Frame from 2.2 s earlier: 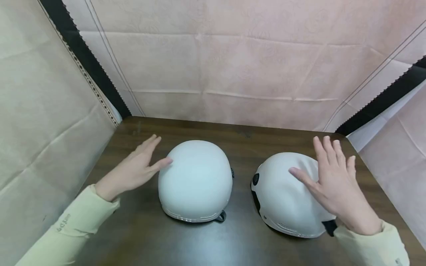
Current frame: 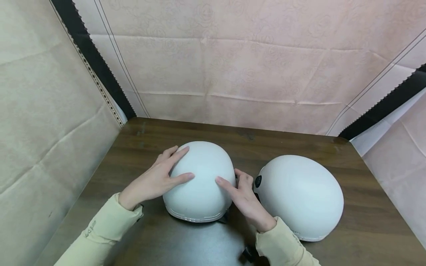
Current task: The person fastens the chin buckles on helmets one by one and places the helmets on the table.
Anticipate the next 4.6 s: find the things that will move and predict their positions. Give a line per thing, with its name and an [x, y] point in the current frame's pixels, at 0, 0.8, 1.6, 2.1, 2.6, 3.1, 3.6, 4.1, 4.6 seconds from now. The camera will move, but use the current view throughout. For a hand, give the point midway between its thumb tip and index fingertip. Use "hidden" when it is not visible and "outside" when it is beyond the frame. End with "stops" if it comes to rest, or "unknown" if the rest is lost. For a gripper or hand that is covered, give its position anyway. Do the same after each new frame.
left hand: [189, 161] [193, 165] [191, 166] [189, 170] [191, 170] [189, 173] stops
right hand: [226, 173] [229, 168] [231, 168] [232, 172] [228, 170] [236, 170] [228, 175] [229, 172] [232, 172]

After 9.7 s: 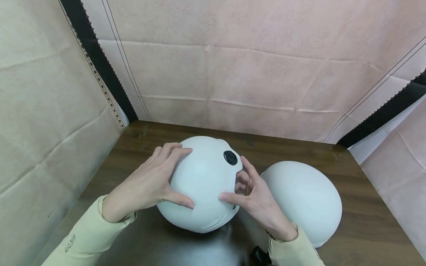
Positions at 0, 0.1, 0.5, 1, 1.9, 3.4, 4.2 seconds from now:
white helmet with chin strap: [199, 184] [199, 184] [198, 183] [200, 182] [196, 182] [188, 182] [193, 179]
left hand: [192, 177] [192, 176] [192, 175] [192, 175] [187, 171] [191, 166] [187, 159]
right hand: [230, 173] [230, 173] [230, 177] [229, 175] [215, 202] [196, 208] [194, 210]

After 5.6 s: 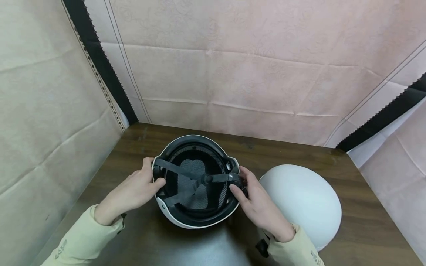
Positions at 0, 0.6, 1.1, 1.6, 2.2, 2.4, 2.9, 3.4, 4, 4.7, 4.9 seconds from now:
left hand: [158, 169] [157, 166] [178, 158] [202, 175] [224, 168] [224, 171] [224, 166] [241, 171] [228, 162] [223, 152] [223, 154]
right hand: [234, 175] [236, 180] [235, 187] [241, 189] [248, 169] [245, 169] [241, 169] [246, 164] [245, 162] [262, 154] [261, 153]

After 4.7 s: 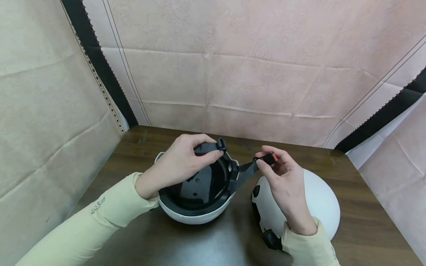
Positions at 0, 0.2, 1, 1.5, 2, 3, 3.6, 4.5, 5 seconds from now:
left hand: [219, 153] [220, 155] [220, 153] [220, 157] [224, 163] [223, 170] stops
right hand: [259, 155] [257, 154] [250, 157] [237, 158] [230, 167] [228, 169] [228, 170] [226, 174] [225, 175]

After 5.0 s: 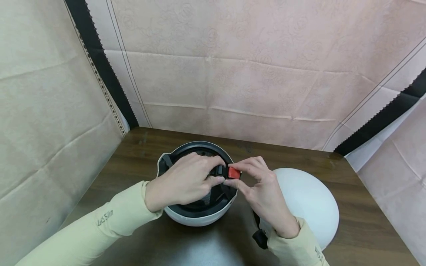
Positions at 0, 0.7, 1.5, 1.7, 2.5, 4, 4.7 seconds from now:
left hand: [224, 174] [225, 177] [211, 172] [206, 179] [168, 160] [167, 168] [166, 175]
right hand: [226, 176] [225, 176] [228, 173] [227, 175] [233, 180] [234, 182] [229, 184]

